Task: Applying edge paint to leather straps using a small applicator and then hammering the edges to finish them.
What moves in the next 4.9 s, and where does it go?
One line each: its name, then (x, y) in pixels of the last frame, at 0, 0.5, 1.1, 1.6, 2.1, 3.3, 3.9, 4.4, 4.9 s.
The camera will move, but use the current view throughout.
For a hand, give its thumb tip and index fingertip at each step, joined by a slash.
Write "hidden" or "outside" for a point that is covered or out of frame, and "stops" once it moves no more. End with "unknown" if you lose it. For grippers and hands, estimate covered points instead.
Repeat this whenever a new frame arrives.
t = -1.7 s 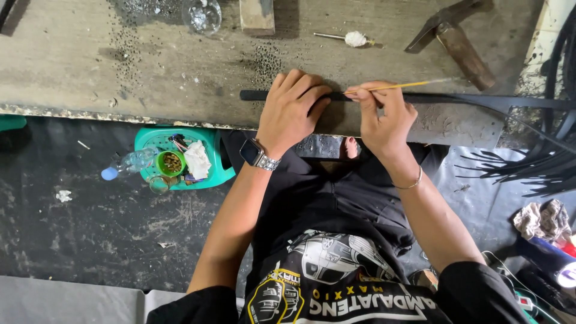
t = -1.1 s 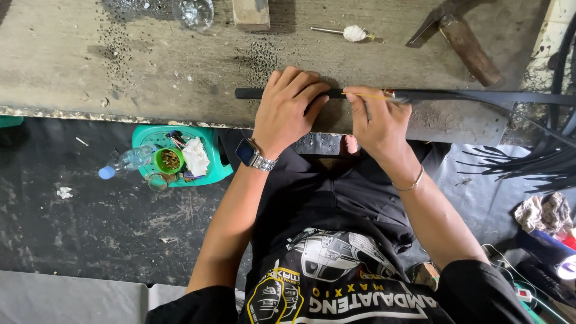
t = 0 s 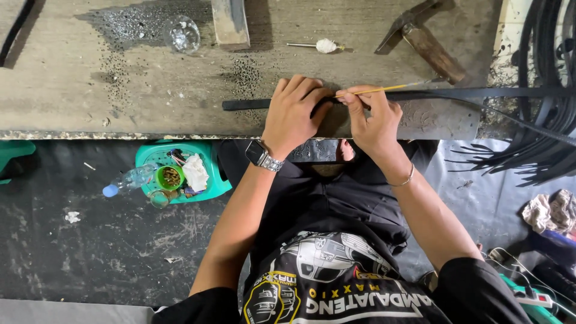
thin yellow paintbrush: (387, 88) (379, 90) (411, 81) (405, 86) (394, 93) (410, 95) (422, 84) (407, 87) (420, 86)
black leather strap: (464, 100) (462, 98) (471, 101) (477, 102) (479, 102) (487, 102) stops
left hand: (332, 101)/(330, 93) (332, 101)/(329, 94) (334, 101)/(331, 95) (344, 100)/(344, 94) (345, 100)/(342, 94) (346, 101)/(345, 94) (358, 100)/(358, 93) stops
right hand: (348, 92)/(351, 92) (341, 94)/(342, 93) (367, 87)/(369, 88) (365, 89)/(366, 90) (355, 93)/(356, 92) (369, 95)/(373, 95) (375, 91)/(378, 90) (370, 94)/(373, 92) (366, 98)/(368, 98)

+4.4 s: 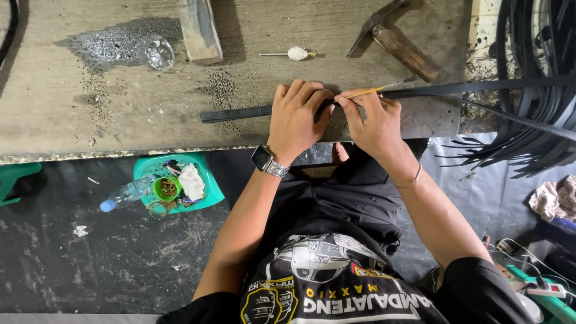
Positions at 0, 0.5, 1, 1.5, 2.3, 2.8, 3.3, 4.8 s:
thin yellow paintbrush: (376, 89) (389, 87) (402, 85) (394, 88) (409, 82) (412, 80) (409, 87) (436, 71)
black leather strap: (461, 100) (460, 100) (466, 101) (475, 104) (479, 104) (490, 105) (492, 105) (504, 107)
left hand: (332, 106)/(330, 98) (332, 106)/(331, 99) (334, 106)/(333, 97) (343, 106)/(342, 97) (343, 105)/(341, 99) (355, 106)/(353, 97) (354, 105)/(354, 98) (369, 101)/(369, 95)
right hand: (341, 98)/(344, 95) (338, 102)/(340, 102) (367, 92)/(370, 93) (356, 97)/(359, 93) (376, 91)/(378, 93) (377, 93)/(382, 92) (376, 93)/(380, 93) (395, 87)/(397, 88)

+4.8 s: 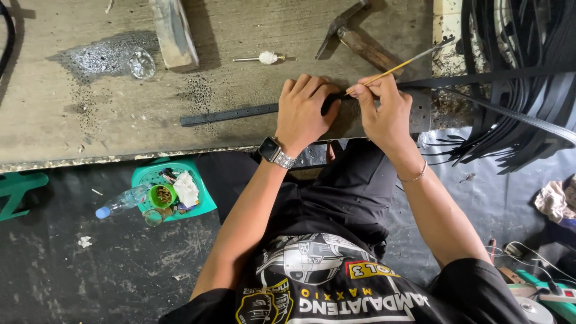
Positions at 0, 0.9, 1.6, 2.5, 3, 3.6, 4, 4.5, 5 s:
thin yellow paintbrush: (399, 67) (402, 61) (311, 51) (211, 69) stops
black leather strap: (464, 97) (483, 107) (454, 107) (364, 95) (368, 101) (372, 68) (330, 79) (308, 61) (305, 66)
left hand: (338, 99)/(336, 92) (339, 101)/(336, 95) (311, 111)/(309, 98) (220, 118)/(211, 112) (210, 106)/(214, 110) (269, 122)/(280, 122) (281, 134)/(285, 153) (259, 135)/(278, 137) (192, 108)/(183, 130)
right hand: (357, 83)/(361, 85) (366, 79)/(367, 80) (313, 100)/(314, 90) (238, 119)/(241, 121) (290, 82)/(280, 87) (315, 66)/(307, 85) (286, 75)/(284, 93) (260, 68)/(260, 86) (358, 27)/(331, 43)

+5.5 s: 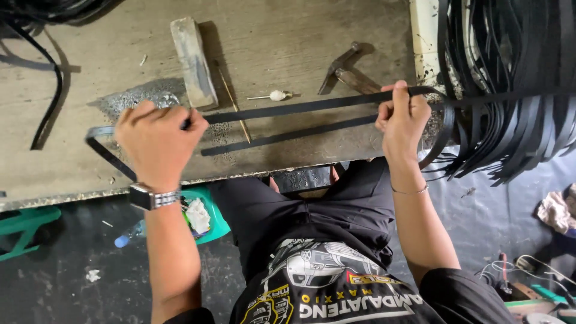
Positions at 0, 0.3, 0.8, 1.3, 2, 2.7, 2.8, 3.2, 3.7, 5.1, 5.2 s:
black leather strap: (301, 107) (315, 119) (385, 105) (377, 107) (294, 136) (267, 159) (259, 158) (223, 146) (267, 134) (279, 119) (279, 119)
black leather strap: (455, 103) (455, 103) (455, 103) (455, 103) (455, 103) (455, 103) (455, 103) (455, 103) (455, 103) (436, 109) (434, 105)
left hand: (188, 113)/(183, 131) (310, 120)/(305, 109) (344, 120)/(349, 110) (351, 118)/(353, 111) (281, 146)/(268, 150) (256, 181)/(249, 178) (230, 177)/(221, 177) (146, 153)/(132, 142) (231, 148)/(223, 141) (252, 157)/(246, 156) (255, 151)/(253, 148)
right hand: (404, 83)/(383, 91) (376, 92)/(360, 101) (479, 69)/(443, 80) (401, 108)/(396, 107) (316, 127)/(321, 106) (277, 155)/(281, 129) (281, 153)/(283, 129) (281, 149)/(288, 122) (289, 130)/(303, 109) (322, 132)/(319, 128) (323, 139)/(324, 136)

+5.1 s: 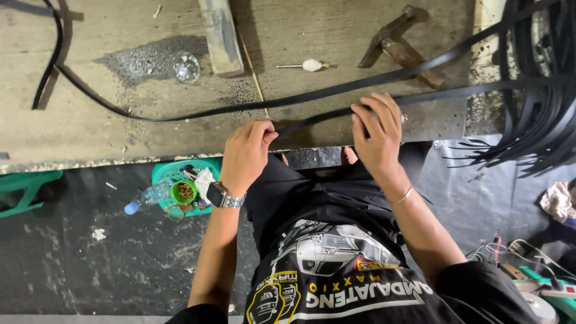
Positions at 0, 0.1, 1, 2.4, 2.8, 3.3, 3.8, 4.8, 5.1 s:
black leather strap: (468, 90) (469, 85) (415, 77) (404, 58) (400, 53) (403, 58) (404, 60) (407, 68) (407, 68)
metal punch with white wrapped grip: (309, 66) (309, 66) (309, 66) (288, 59) (301, 89) (300, 82) (300, 88) stops
left hand: (277, 133)/(270, 131) (282, 127)/(280, 123) (324, 121)/(317, 128) (280, 69)/(280, 58) (302, 95)/(302, 87) (308, 88)/(297, 70) (303, 93)/(299, 78) (300, 93)/(296, 75) (290, 93)/(301, 79)
right hand: (356, 111)/(354, 106) (356, 118)/(358, 116) outside/(314, 1) (324, 120)/(326, 99) (319, 134)/(326, 101) (324, 123)/(327, 104) (324, 129)/(324, 101) stops

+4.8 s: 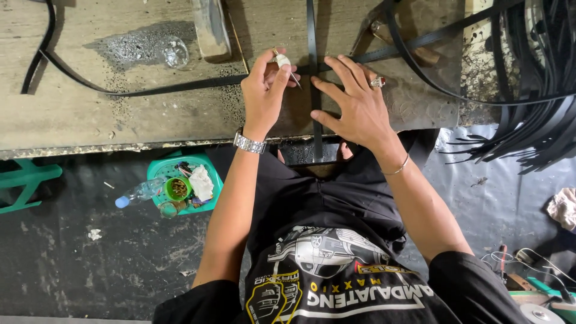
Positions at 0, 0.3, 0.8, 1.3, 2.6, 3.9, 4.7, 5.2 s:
black leather strap: (398, 41) (398, 41) (398, 41) (398, 41) (398, 41) outside (441, 16) (437, 10)
metal punch with white wrapped grip: (284, 65) (286, 66) (291, 69) (294, 70) (309, 72) (311, 71) (312, 84) (310, 81)
wooden-handled hammer: (392, 38) (392, 38) (392, 38) (392, 38) (392, 38) (401, 35) (383, 19) (365, 44)
left hand: (288, 67)/(285, 52) (278, 69)/(290, 55) (287, 69)/(295, 52) (300, 76)/(298, 63) (315, 80)/(314, 67) (312, 79)/(312, 77) (317, 86)/(317, 69) (319, 86)/(319, 71)
right hand: (310, 110)/(315, 82) (312, 110)/(314, 80) (313, 110)/(316, 81) (313, 111)/(317, 80) (338, 84)/(345, 68) (414, 51)/(434, 34) (374, 28)/(387, 7) (366, 46)/(359, 40)

